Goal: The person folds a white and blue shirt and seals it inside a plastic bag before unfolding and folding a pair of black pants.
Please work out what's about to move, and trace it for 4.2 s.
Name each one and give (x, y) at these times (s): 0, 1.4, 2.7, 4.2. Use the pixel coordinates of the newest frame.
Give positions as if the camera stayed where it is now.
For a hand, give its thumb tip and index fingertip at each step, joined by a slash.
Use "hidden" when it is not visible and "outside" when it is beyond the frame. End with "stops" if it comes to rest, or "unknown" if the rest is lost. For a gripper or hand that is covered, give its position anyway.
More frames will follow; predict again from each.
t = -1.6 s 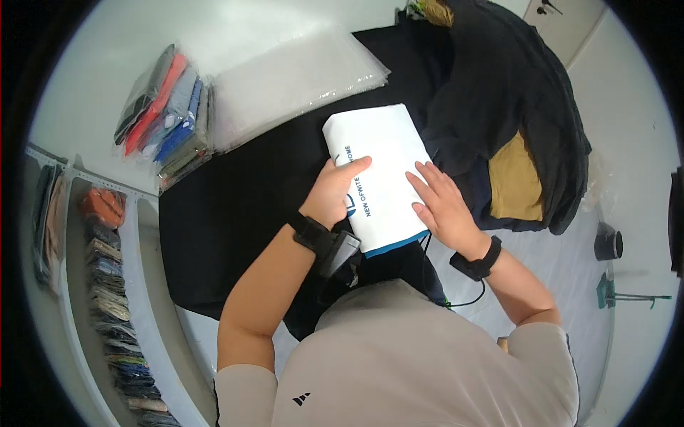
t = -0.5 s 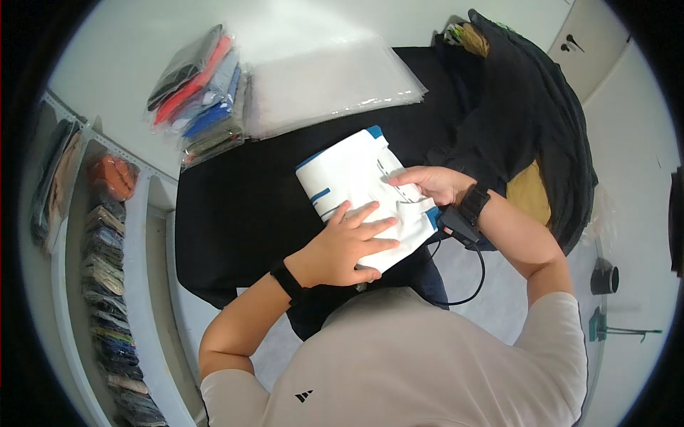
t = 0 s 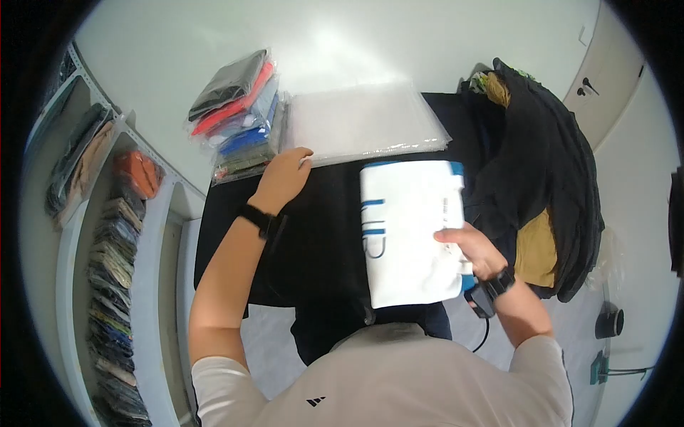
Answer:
folded white and blue shirt: (413, 232) (520, 228) (448, 276) (419, 229)
clear plastic bag: hidden (400, 179) (378, 201) (374, 206)
left hand: (306, 161)/(308, 152) (390, 212)/(394, 183) (366, 235)/(384, 205) (431, 325)/(445, 295)
right hand: (436, 237)/(421, 219) (532, 254)/(523, 235) (471, 275)/(457, 252) (437, 232)/(427, 224)

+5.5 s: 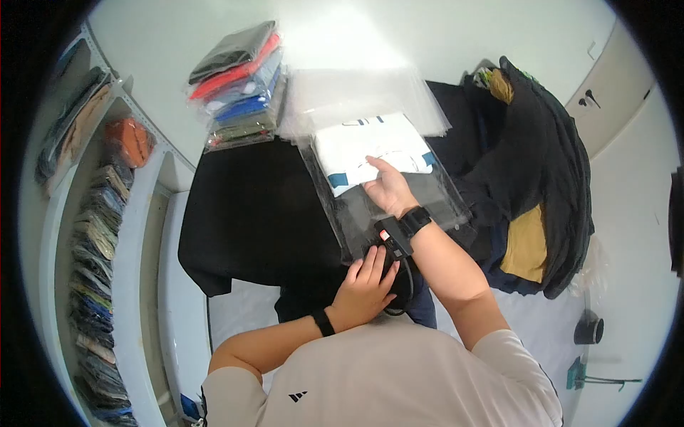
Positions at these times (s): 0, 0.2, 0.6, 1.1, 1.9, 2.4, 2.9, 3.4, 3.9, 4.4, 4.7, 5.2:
folded white and blue shirt: (371, 149) (360, 134) (349, 128) (350, 128) (356, 160) (362, 191) (363, 194) (361, 200) (356, 195) stops
clear plastic bag: (383, 192) (375, 184) (368, 181) (360, 183) (364, 220) (360, 242) (361, 229) (359, 194) stops
left hand: (392, 295)/(394, 265) (376, 293)/(384, 269) (360, 291)/(369, 273) (316, 285)/(320, 277) (280, 239)/(278, 254) (294, 261)/(304, 238) (290, 236)/(298, 242) (289, 207)/(298, 237) (253, 198)/(267, 192) (345, 223)/(353, 189) (342, 226)/(349, 191) (338, 220)/(351, 190)
right hand: (372, 156)/(366, 150) (357, 142)/(351, 137) (346, 138)/(343, 132) (338, 216)/(331, 204) (441, 216)/(443, 226) (432, 252)/(425, 231) (436, 225)/(432, 233) (449, 198)/(450, 205) (370, 225)/(367, 197) (375, 221)/(365, 194) stops

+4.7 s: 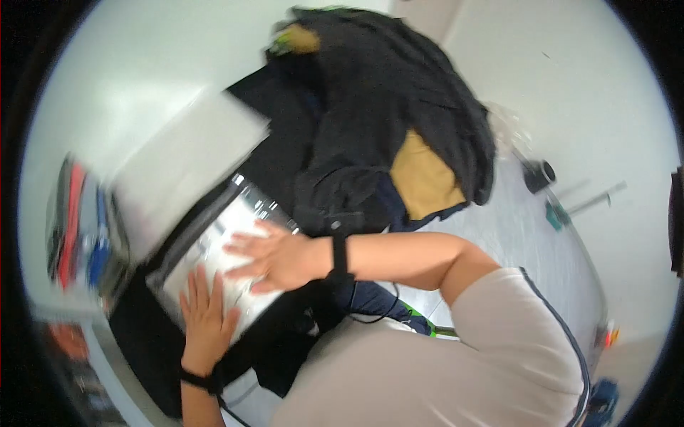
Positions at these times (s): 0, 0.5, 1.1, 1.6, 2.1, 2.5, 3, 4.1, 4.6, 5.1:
folded white and blue shirt: (222, 262) (222, 262) (222, 262) (222, 262) (224, 268) (235, 282) (214, 275) (220, 268) (192, 291) (32, 216)
clear plastic bag: (220, 258) (220, 258) (220, 258) (220, 258) (221, 266) (235, 281) (212, 275) (218, 269) (190, 293) (32, 218)
right hand: (256, 291)/(228, 276) (255, 292)/(228, 275) (246, 285)/(221, 266) (276, 270)/(242, 256) (305, 270)/(266, 256) (302, 273)/(266, 249) (255, 249)/(245, 237) (267, 237)/(259, 232) (272, 226)/(259, 233) (287, 230)/(275, 240)

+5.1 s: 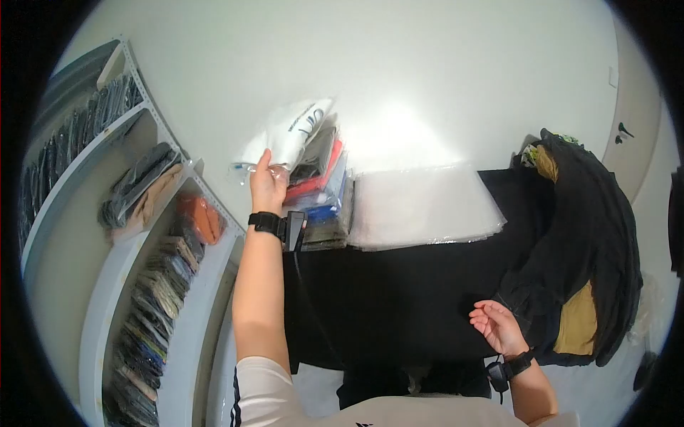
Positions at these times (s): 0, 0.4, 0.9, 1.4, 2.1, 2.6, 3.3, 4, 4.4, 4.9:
folded white and blue shirt: (286, 137) (298, 146) (297, 152) stops
clear plastic bag: (285, 138) (298, 146) (297, 152) stops
black long-sleeved garment: (588, 235) (588, 235) (588, 235) (588, 235) (558, 304) (467, 324) (477, 303) (405, 246) (290, 317) (475, 263)
left hand: (267, 151)/(276, 150) (293, 151)/(299, 152) (342, 193)/(344, 209) (410, 280)/(404, 291) (423, 287)/(439, 291) (409, 319)/(418, 322) (386, 264)/(383, 236) (135, 191)/(138, 201) (126, 233)/(108, 223) (358, 62)/(373, 52)
right hand: (489, 304)/(478, 305) (490, 301)/(480, 301) (491, 302)/(481, 301) (565, 226)/(569, 218) (492, 287)/(494, 284) (517, 302)/(527, 294) (636, 179)/(626, 174) unknown

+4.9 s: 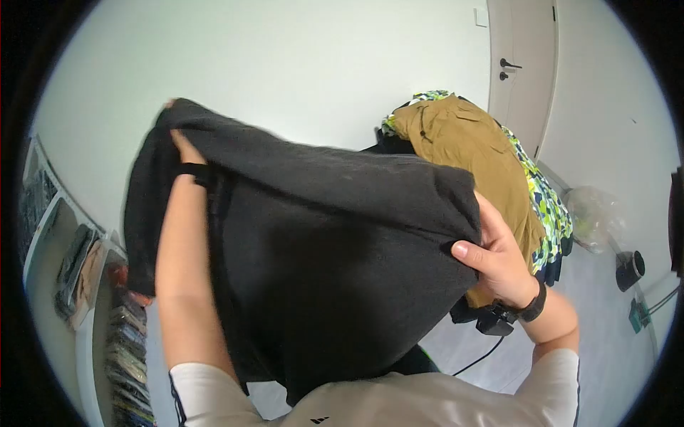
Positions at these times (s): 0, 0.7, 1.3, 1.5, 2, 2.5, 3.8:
black long-sleeved garment: (321, 251) (357, 275) (348, 269) (347, 266) (327, 277) (320, 277) (319, 268)
left hand: (171, 121)/(183, 106) (289, 199)/(285, 187) (246, 198)/(243, 195) (243, 184)/(233, 172) (209, 261)/(212, 258) (233, 272)/(239, 263) (216, 280)/(215, 266)
right hand: (452, 254)/(448, 191) (467, 256)/(474, 226) (466, 255)/(473, 226) (467, 257)/(475, 228) (450, 204)/(456, 196) (340, 183)/(353, 172) (378, 144)/(381, 142)

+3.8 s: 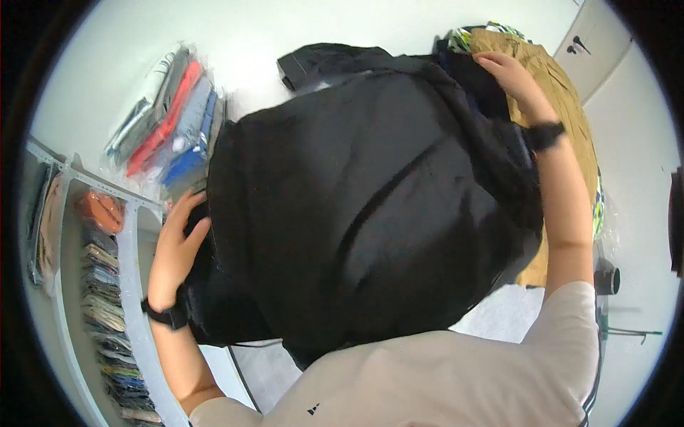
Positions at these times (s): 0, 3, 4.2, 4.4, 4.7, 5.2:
black long-sleeved garment: (369, 208) (365, 321) (383, 286) (366, 231) (380, 273) (376, 264)
left hand: (204, 224)/(201, 198) (164, 356)/(166, 335) (199, 376)/(203, 363) (203, 368)/(210, 357) (201, 371)/(204, 354) (207, 370)/(211, 355)
right hand: (482, 62)/(478, 61) (574, 253)/(562, 246) (527, 306)/(528, 304) (534, 278)/(530, 276) (544, 211)/(548, 205) (474, 312)/(481, 314)

